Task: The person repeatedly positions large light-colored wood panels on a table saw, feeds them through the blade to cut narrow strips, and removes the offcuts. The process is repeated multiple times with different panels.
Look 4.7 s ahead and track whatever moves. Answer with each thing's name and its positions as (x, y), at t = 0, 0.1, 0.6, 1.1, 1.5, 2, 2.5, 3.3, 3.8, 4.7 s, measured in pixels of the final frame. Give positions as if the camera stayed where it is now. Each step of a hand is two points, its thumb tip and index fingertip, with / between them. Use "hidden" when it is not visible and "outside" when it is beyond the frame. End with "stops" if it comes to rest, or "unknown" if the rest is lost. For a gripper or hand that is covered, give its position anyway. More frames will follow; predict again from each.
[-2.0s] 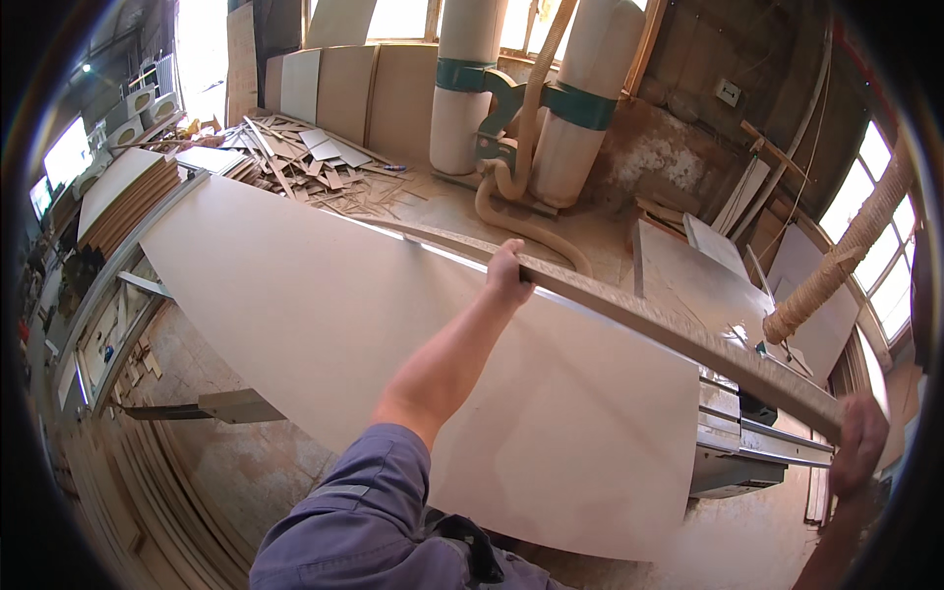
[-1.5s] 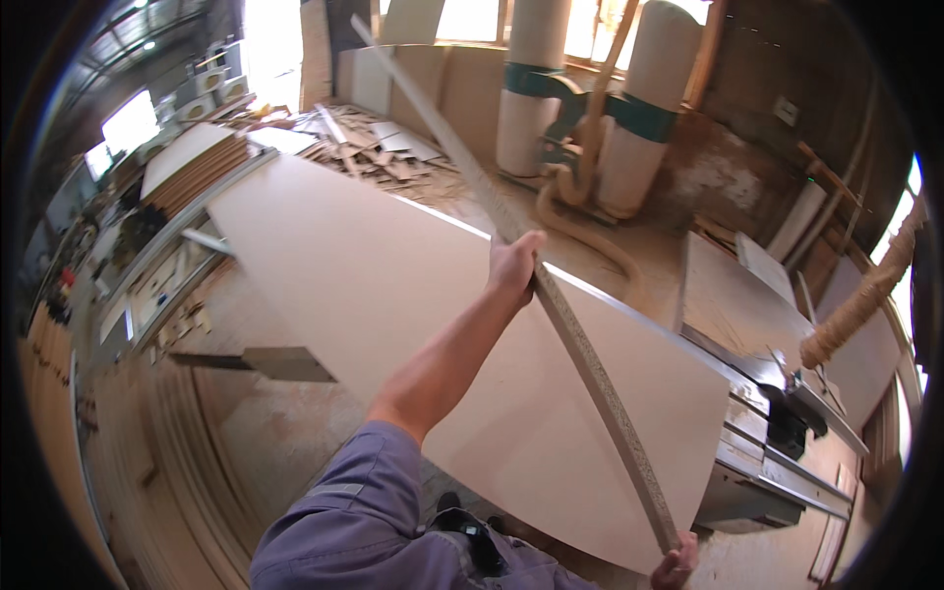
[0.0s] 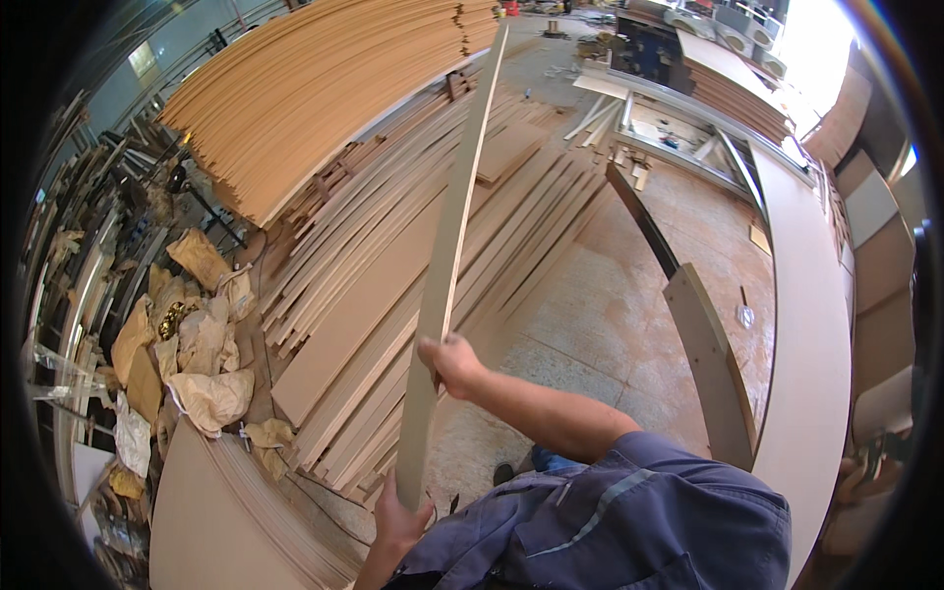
long narrow wood strip: (444, 265) (443, 272) (439, 240) (387, 175) (341, 161) (394, 147) hidden hidden hidden hidden
large light-colored wood panel: (811, 324) (811, 324) (811, 324) (811, 324) (811, 324) (811, 324) (811, 324) (811, 324) (811, 324) (819, 292)
left hand: (435, 499)/(400, 464) (441, 501)/(405, 469) (433, 457)/(396, 445) (317, 369)/(295, 362) (271, 229)/(260, 213) (486, 338)/(483, 327) (492, 295)/(483, 285) (672, 259)/(670, 258) (757, 259)/(747, 267) (746, 257)/(742, 260)
right hand: (419, 339)/(420, 345) (420, 359)/(420, 363) (422, 317)/(422, 324) (397, 256)/(402, 260) (534, 290)/(546, 292) (587, 318)/(588, 319) (772, 177)/(758, 167) (831, 176)/(815, 169) (747, 370)/(736, 367) (736, 409)/(732, 405)

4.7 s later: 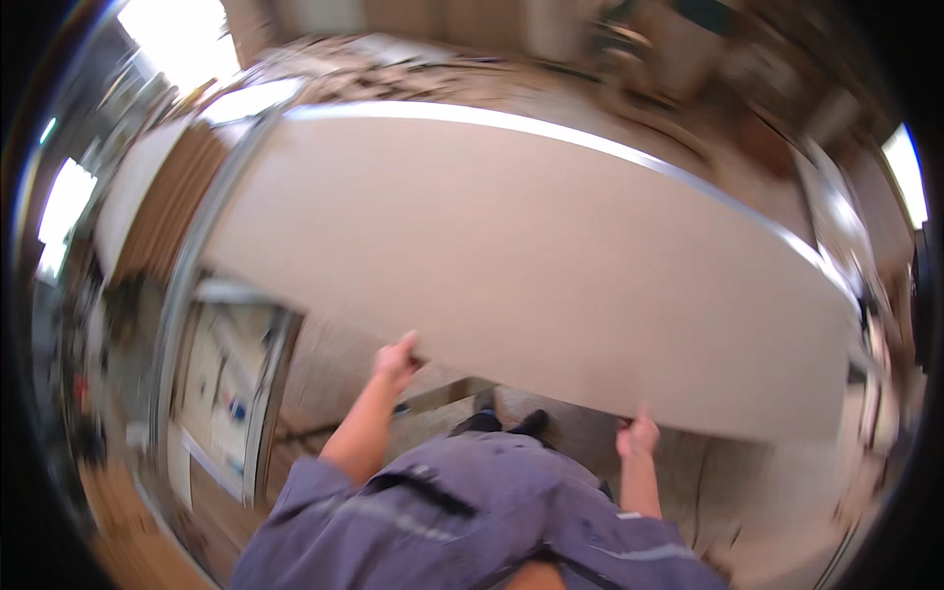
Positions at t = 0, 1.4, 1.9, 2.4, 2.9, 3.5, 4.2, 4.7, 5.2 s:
large light-colored wood panel: (531, 258) (599, 304) (651, 311) (722, 326) (780, 348) (824, 368) (868, 374) (883, 375) (884, 375)
metal sliding saw carriage: (229, 376) (266, 344) (286, 356) (349, 382) (437, 419) (588, 477) (772, 492) (827, 487) (848, 479)
left hand: (410, 335)/(414, 339) (321, 389)/(303, 381) (341, 404)/(324, 399) (401, 427)/(388, 426) (500, 465)/(485, 461) (643, 481)/(627, 482) (783, 478)/(778, 475) (829, 462)/(828, 459) (845, 459)/(845, 457)
right hand: (647, 401)/(638, 402) (605, 418)/(600, 425) (641, 471)/(648, 466) (666, 549)/(661, 547) (734, 549)/(728, 549) (802, 529)/(797, 530) (850, 489)/(846, 491) (876, 456)/(873, 457) (887, 428)/(883, 431)

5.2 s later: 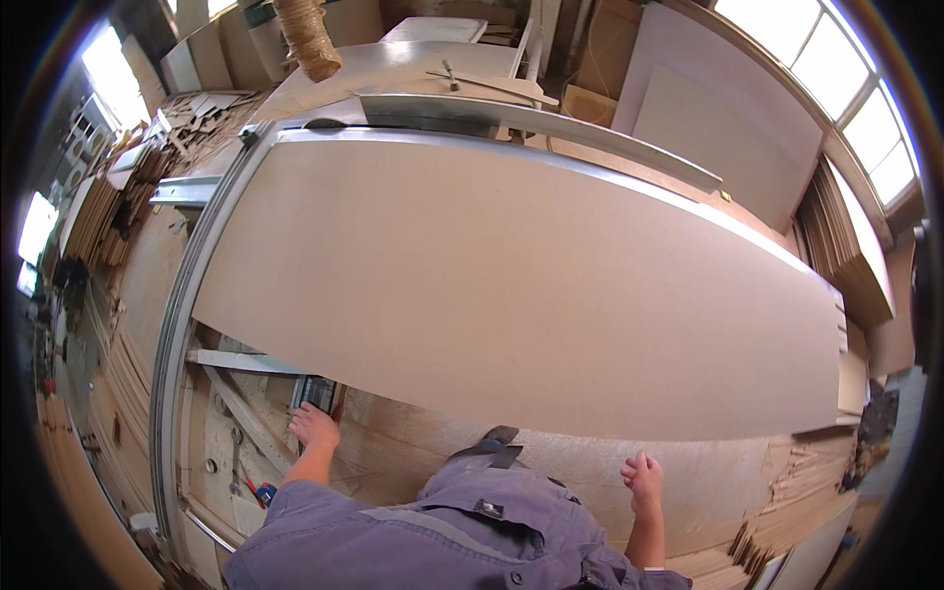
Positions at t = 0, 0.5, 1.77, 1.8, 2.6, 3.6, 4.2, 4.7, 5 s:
large light-colored wood panel: (509, 280) (565, 288) (580, 289) (581, 288) (584, 278) (629, 307) (608, 284) (613, 293) (617, 290)
metal sliding saw carriage: (243, 428) (345, 479) (455, 503) (454, 502) (461, 523) stops
left hand: (324, 420)/(301, 407) (408, 449)/(383, 437) (492, 463)/(463, 470) (492, 464)/(462, 470) (497, 473)/(465, 480) (634, 419)/(631, 412) (622, 406)/(602, 429) (628, 410)/(605, 440) (630, 411)/(604, 439)
right hand: (643, 453)/(637, 453) (728, 423)/(715, 427) (722, 412)/(709, 416) (722, 411)/(710, 416) (728, 406)/(715, 413) (735, 409)/(716, 421) (774, 401)/(763, 399) (774, 397)/(762, 397) (768, 394)/(756, 396)

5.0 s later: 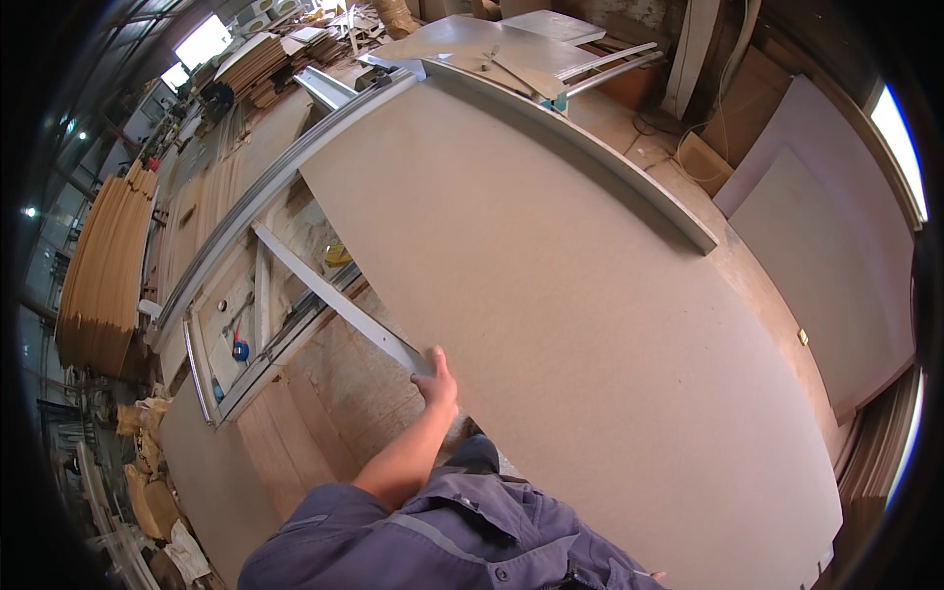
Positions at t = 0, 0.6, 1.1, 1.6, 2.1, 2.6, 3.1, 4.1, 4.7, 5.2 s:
large light-colored wood panel: (568, 302) (583, 329) (603, 365) (639, 425) (690, 474) (721, 532) (731, 568) (751, 576) (744, 584) outside
metal sliding saw carriage: (258, 299) (255, 309) (252, 310) (267, 365) (341, 565) outside hidden hidden hidden (228, 322)
left hand: (437, 348)/(413, 378) (425, 342)/(409, 365) (410, 335)/(399, 355) (532, 478)/(522, 472) (632, 581)/(623, 570) (632, 583)/(616, 570) outside outside outside outside
right hand: (667, 549)/(653, 540) (660, 561)/(645, 554) outside/(676, 586) outside outside outside outside outside outside outside

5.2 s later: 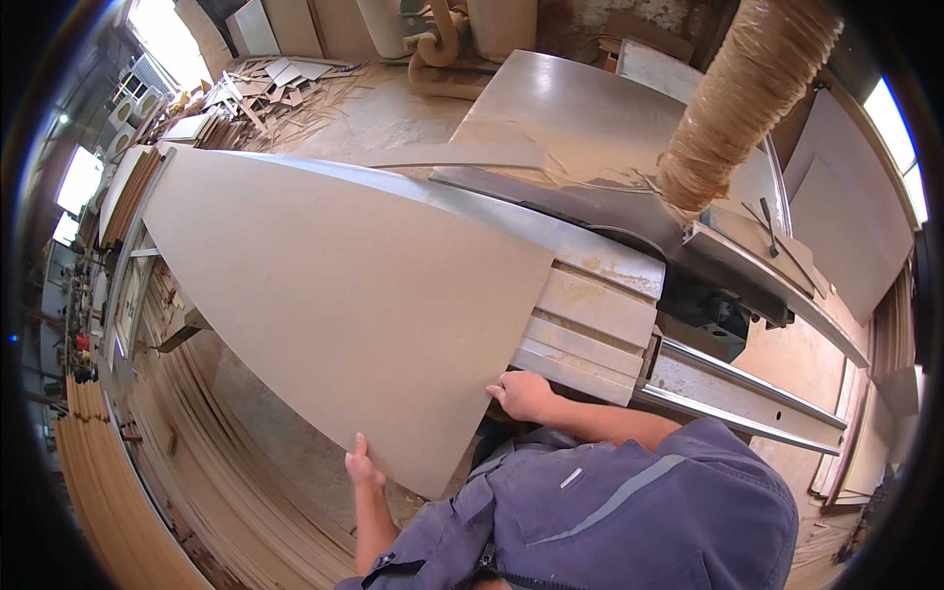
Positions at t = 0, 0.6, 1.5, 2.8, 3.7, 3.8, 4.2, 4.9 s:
large light-colored wood panel: (317, 280) (328, 251) (349, 248) (297, 160) stops
long narrow wood strip: (376, 156) (407, 123) (418, 122) (375, 52) (362, 122) (330, 136) (199, 364) (246, 571)
left hand: (358, 435)/(359, 430) (367, 408)/(368, 410) (365, 396)/(367, 397) (391, 96)/(418, 116) (397, 126)/(397, 130) (355, 130)/(354, 135) (184, 386)/(178, 386) outside
right hand: (488, 393)/(507, 396) (513, 163)/(519, 156) (518, 139)/(517, 138) outside/(572, 17) (586, 272)/(567, 230) (562, 293)/(534, 246) (414, 470)/(354, 442) outside

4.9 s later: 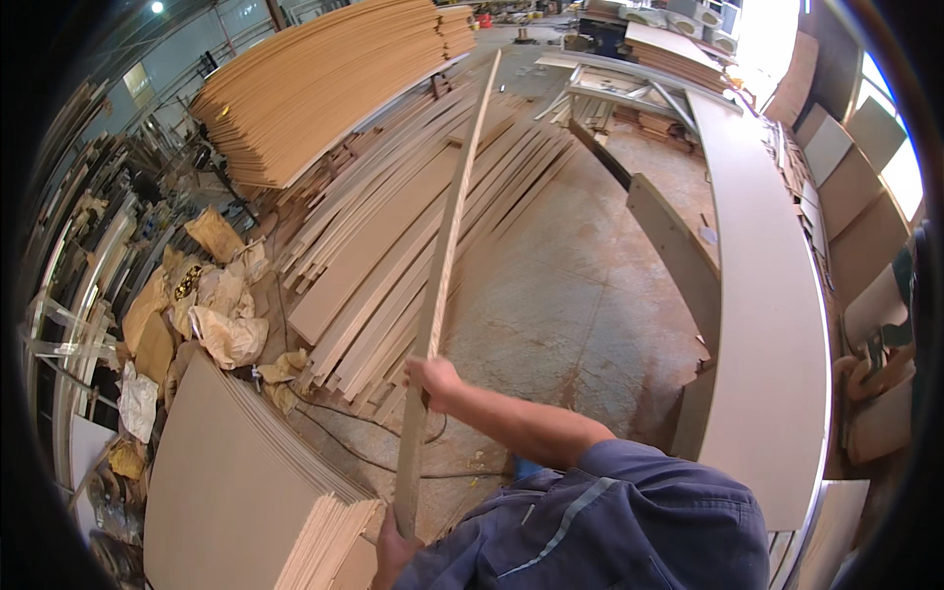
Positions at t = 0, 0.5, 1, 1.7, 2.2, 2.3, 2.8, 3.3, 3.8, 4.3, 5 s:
large light-colored wood panel: (767, 288) (767, 288) (767, 288) (767, 288) (767, 288) (767, 288) (767, 288) (767, 288) (767, 288) (739, 211) (731, 207)
long narrow wood strip: (440, 280) (451, 230) (422, 179) (425, 159) hidden hidden hidden hidden hidden hidden hidden
left hand: (419, 536)/(392, 507) (412, 421)/(381, 410) (352, 312)/(345, 292) (322, 290)/(311, 272) (448, 258)/(439, 257) (458, 247)/(448, 247) (524, 186)/(520, 184) (608, 160)/(607, 163) (681, 147)/(678, 153) (701, 163)/(697, 168) (685, 160)/(679, 163)
right hand: (404, 361)/(407, 367) (419, 317)/(416, 325) (384, 229)/(394, 234) (479, 251)/(491, 255) (550, 215)/(557, 221) (568, 209)/(573, 215) (606, 196)/(607, 205) (664, 198)/(658, 204) (709, 230)/(699, 235) (709, 252)/(706, 253) (697, 245)/(695, 247)

